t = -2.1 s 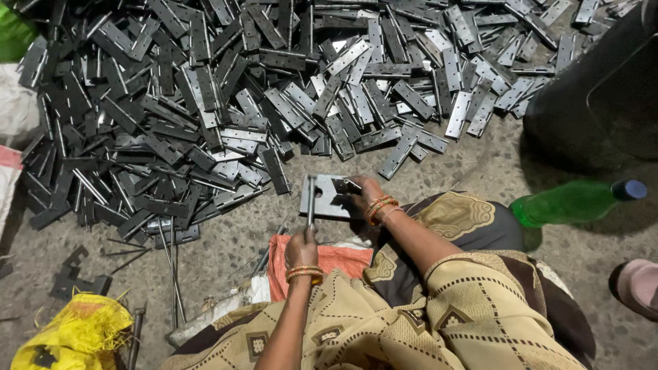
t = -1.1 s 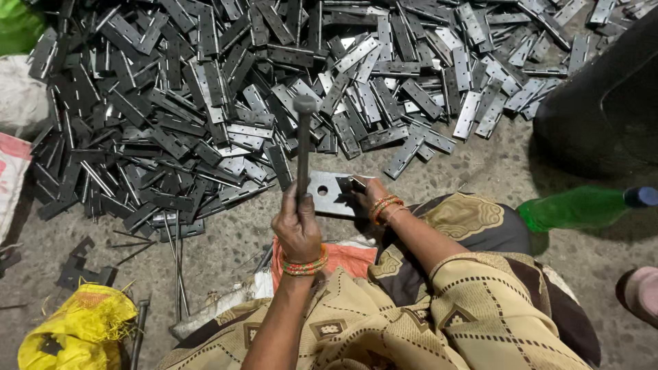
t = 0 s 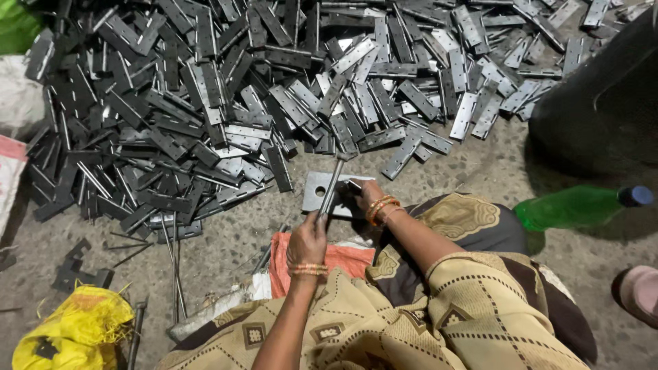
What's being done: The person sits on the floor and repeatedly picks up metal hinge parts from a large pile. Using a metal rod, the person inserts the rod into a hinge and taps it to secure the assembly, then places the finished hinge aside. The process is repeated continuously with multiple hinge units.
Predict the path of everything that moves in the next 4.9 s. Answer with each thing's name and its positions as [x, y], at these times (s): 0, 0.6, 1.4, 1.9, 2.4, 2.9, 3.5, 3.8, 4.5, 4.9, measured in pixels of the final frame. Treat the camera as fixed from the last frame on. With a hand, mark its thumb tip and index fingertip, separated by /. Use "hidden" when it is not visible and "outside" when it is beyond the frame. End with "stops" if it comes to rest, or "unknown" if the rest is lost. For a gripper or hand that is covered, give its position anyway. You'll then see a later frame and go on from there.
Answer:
long metal bolt rod: [332, 188] [326, 195] [318, 202] [339, 135] [348, 185] [328, 195] [330, 206] [327, 187] [339, 215] [315, 216]
steel hinge: [351, 191] [349, 189] [355, 157] [364, 156] [364, 156] [353, 179] [358, 187] [359, 189] [359, 200] [361, 204]
left hand: [323, 215]/[320, 212] [320, 221]/[316, 219] [315, 228]/[312, 225] [333, 181]/[330, 170] [342, 211]/[336, 212] [323, 220]/[320, 217] [323, 232]/[318, 229] [324, 223]/[319, 217] [332, 234]/[328, 230] [306, 230]/[307, 230]
right hand: [353, 195]/[343, 183] [349, 187]/[353, 181] [354, 178]/[351, 169] [417, 111]/[421, 102] [400, 125]/[403, 114] [367, 195]/[374, 177] [363, 207]/[381, 195] [362, 206]/[382, 196] [361, 207]/[379, 197] [362, 202]/[372, 196]

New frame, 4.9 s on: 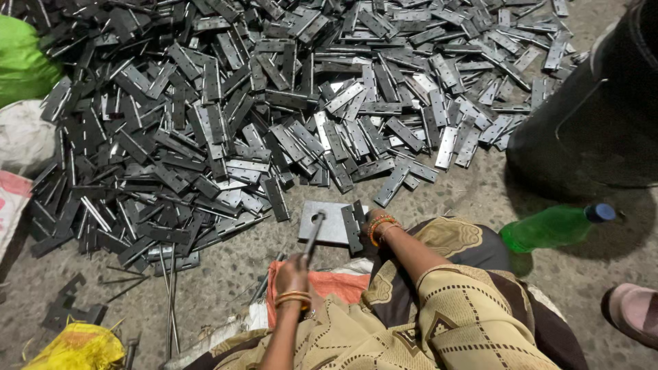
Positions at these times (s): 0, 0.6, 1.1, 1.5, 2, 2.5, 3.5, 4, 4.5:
long metal bolt rod: [311, 242] [259, 249] [251, 258] stops
steel hinge: [354, 227] [351, 229] [317, 249] [310, 254] [312, 236] [311, 235] [336, 223] [340, 233] [463, 157]
left hand: [303, 258]/[304, 258] [258, 266]/[255, 263] [330, 242]/[327, 242] [331, 251]/[327, 243] [341, 231]/[338, 221] [336, 231]/[336, 223] [335, 245]/[336, 243] [334, 253]/[335, 250] [333, 254]/[336, 249]
right hand: [356, 229]/[366, 223] [358, 229]/[366, 229] [337, 249]/[342, 242] [332, 241]/[341, 231] [324, 234]/[333, 231] [321, 231]/[325, 222] [339, 216]/[348, 215] [342, 221]/[360, 219] [457, 141]/[470, 148]

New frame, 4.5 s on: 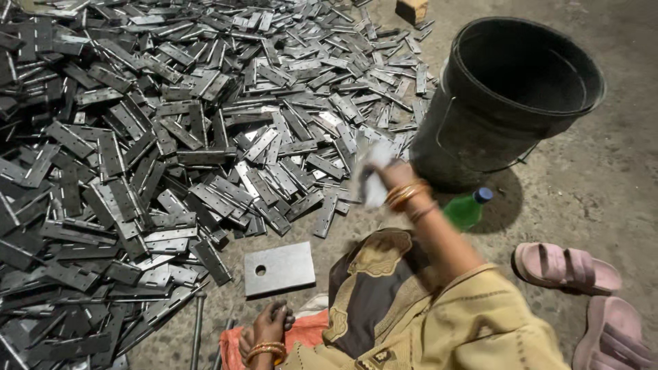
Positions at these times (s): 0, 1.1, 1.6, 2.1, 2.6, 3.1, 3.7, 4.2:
dark steel hinge: [212, 262] [212, 262] [212, 262] [209, 259] [237, 274] [266, 267] [255, 244] [276, 262]
left hand: [287, 302]/[289, 295] [290, 303]/[290, 297] [227, 275]/[205, 275] [229, 271]/[199, 267] [233, 264]/[223, 261] [267, 281]/[259, 272] [266, 258]/[255, 250] [284, 274]/[276, 271]
right hand: [370, 163]/[383, 166] [314, 206]/[316, 201] [308, 202]/[311, 193] [297, 211]/[301, 205] [287, 227]/[293, 219] [285, 234]/[288, 224] [283, 238]/[288, 228] [281, 247]/[292, 239]

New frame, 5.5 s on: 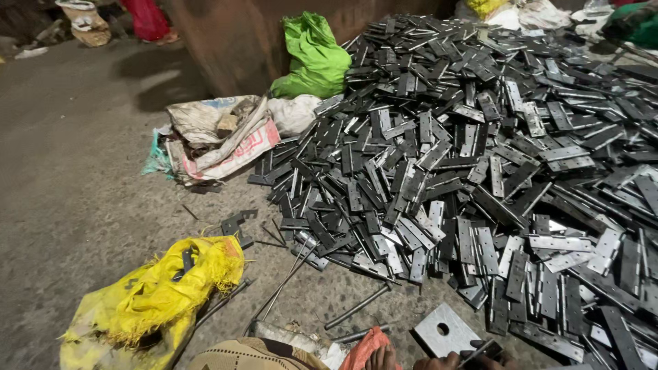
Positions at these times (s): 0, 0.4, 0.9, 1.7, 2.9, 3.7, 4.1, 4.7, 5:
dark steel hinge: [478, 354] [472, 351] [472, 352] [561, 345] [619, 358] [581, 346] [566, 336] [552, 336] [553, 337]
folded steel hinge: [498, 306] [498, 306] [498, 306] [498, 306] [498, 306] [493, 291] [484, 304] [479, 316] [481, 270]
left hand: [435, 355]/[430, 343] [460, 357]/[457, 350] [459, 346]/[464, 351] [442, 359]/[443, 363] [511, 328]/[496, 300] [505, 329]/[497, 286] [475, 323]/[477, 304] [474, 311]/[470, 309] [477, 290]/[475, 275]
right hand: [470, 343]/[468, 335] [476, 347]/[472, 339] [480, 348]/[481, 341] [577, 337]/[578, 336] [640, 352]/[648, 354] [590, 334]/[598, 337] [573, 330]/[570, 335] [553, 330]/[553, 331] [553, 333]/[551, 338]

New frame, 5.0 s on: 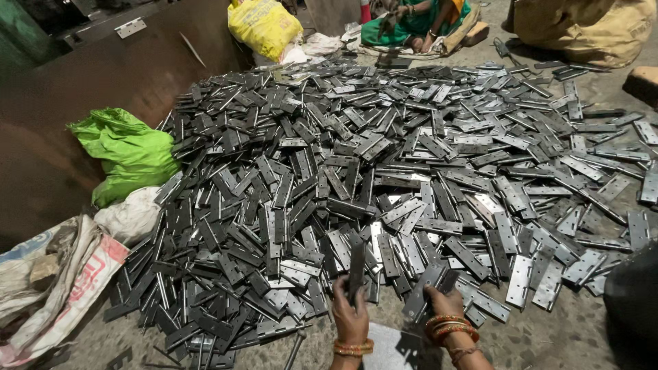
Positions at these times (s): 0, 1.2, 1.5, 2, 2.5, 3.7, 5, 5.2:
long metal bolt rod: [294, 353] [294, 353] [294, 353] [294, 353] [294, 353] [294, 353] [294, 353] [286, 369]
dark steel hinge: [430, 290] [423, 301] [420, 310] [395, 366] outside outside [402, 348] [387, 350]
folded steel hinge: [356, 272] [374, 329] [361, 355] [351, 360] outside outside hidden hidden
left hand: [360, 291]/[353, 279] [364, 350]/[363, 337] outside/[352, 367] outside outside outside [324, 352]/[320, 342] outside
right hand: [428, 287]/[430, 292] [418, 293]/[425, 297] [412, 306]/[420, 309] [377, 350]/[377, 356] outside outside [397, 337]/[401, 336] [384, 341]/[387, 333]

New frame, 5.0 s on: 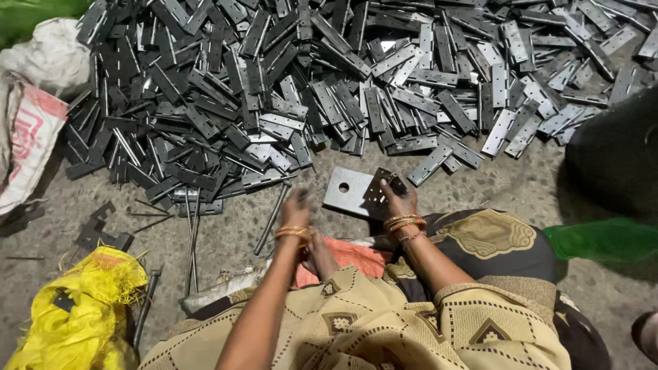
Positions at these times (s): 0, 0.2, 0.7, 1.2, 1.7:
long metal bolt rod: [270, 219] [274, 213] [275, 213] [294, 176] [350, 195]
dark steel hinge: [385, 190] [371, 193] stops
left hand: [313, 195]/[309, 188] [275, 225]/[268, 219] [268, 229]/[258, 220] [292, 195]/[290, 194] [346, 204]/[346, 189]
right hand: [381, 181]/[384, 181] [369, 185]/[371, 179] [368, 185]/[371, 175] [367, 188]/[366, 174] [365, 188]/[364, 174]

